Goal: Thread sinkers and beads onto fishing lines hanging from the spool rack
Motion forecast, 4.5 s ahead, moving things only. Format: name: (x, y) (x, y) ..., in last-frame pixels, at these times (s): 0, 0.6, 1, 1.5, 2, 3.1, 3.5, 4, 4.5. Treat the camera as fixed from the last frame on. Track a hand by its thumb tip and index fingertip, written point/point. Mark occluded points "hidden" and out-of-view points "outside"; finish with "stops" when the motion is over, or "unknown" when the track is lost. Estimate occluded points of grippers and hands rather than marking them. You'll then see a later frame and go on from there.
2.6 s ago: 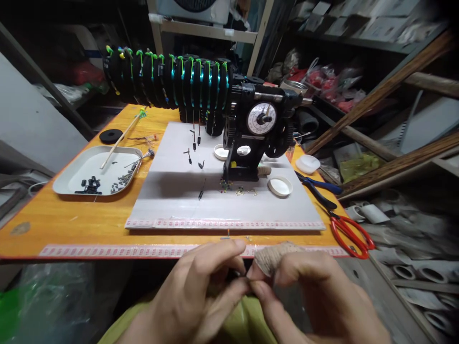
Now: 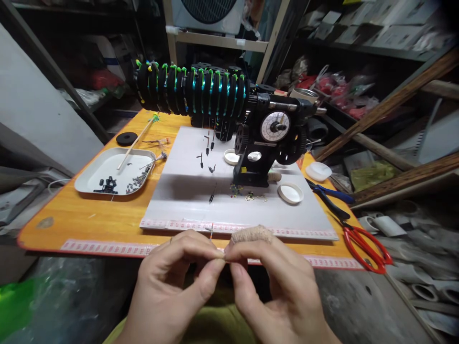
black sinker rig on fishing line: (211, 235) (207, 235) (212, 237) (212, 236) (218, 244) (209, 245) (204, 239) (208, 241) (219, 258)
left hand: (220, 261)/(223, 268) (221, 266)/(225, 272) (219, 266)/(221, 280) (219, 269)/(224, 277) (227, 270)/(217, 271) (213, 267)/(212, 276) (217, 271)/(225, 274) (215, 272)/(226, 273) (222, 277)/(220, 285)
right hand: (237, 264)/(229, 265) (236, 268)/(226, 276) (235, 284)/(229, 298) (237, 265)/(226, 278) (234, 268)/(223, 271) (239, 267)/(236, 275) (244, 268)/(242, 281) (242, 268)/(240, 283) (238, 275)/(232, 284)

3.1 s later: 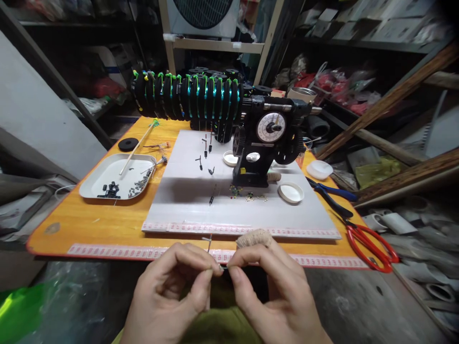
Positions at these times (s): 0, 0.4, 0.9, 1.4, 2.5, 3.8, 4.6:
black sinker rig on fishing line: (209, 247) (204, 240) (207, 243) (218, 260) (219, 241) (234, 216) (218, 213)
left hand: (212, 268)/(211, 277) (217, 272)/(224, 275) (216, 273)/(226, 274) (221, 278)/(219, 286) (220, 256)/(217, 262) (229, 223)/(239, 222) (213, 223)/(216, 230)
right hand: (238, 268)/(235, 276) (243, 269)/(241, 281) (241, 269)/(239, 284) (237, 275)/(231, 285) (244, 263)/(235, 264) (252, 230)/(250, 232) (238, 229)/(234, 232)

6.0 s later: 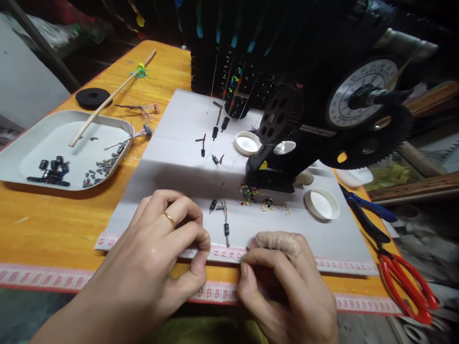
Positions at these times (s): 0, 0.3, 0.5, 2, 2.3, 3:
black sinker rig on fishing line: (227, 229) (228, 229) (227, 229) outside outside outside

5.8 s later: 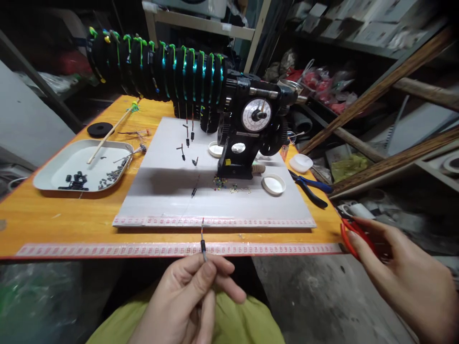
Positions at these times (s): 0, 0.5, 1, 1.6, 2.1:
black sinker rig on fishing line: (203, 246) (207, 247) (212, 249) (218, 258) (222, 239)
right hand: (348, 234)/(350, 226) (230, 236)/(214, 215) (208, 225)/(200, 251) (216, 231)/(205, 259) (220, 222)/(208, 234)

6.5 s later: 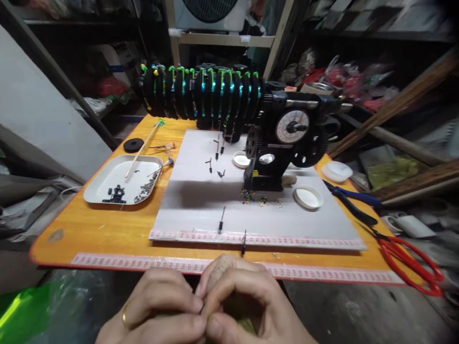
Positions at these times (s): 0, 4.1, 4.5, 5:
black sinker rig on fishing line: (221, 226) (236, 231) (236, 241) (236, 249)
right hand: (204, 321)/(204, 335) (252, 338)/outside unknown

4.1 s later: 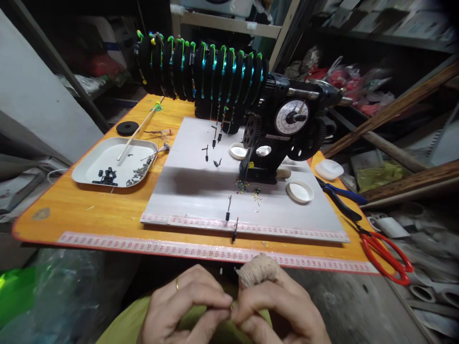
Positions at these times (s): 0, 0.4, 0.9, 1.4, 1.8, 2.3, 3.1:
black sinker rig on fishing line: (227, 217) (226, 227) (226, 234) (230, 233) (231, 229) (257, 234) (230, 241)
left hand: (224, 305)/(239, 314) (214, 292)/(230, 296) unknown

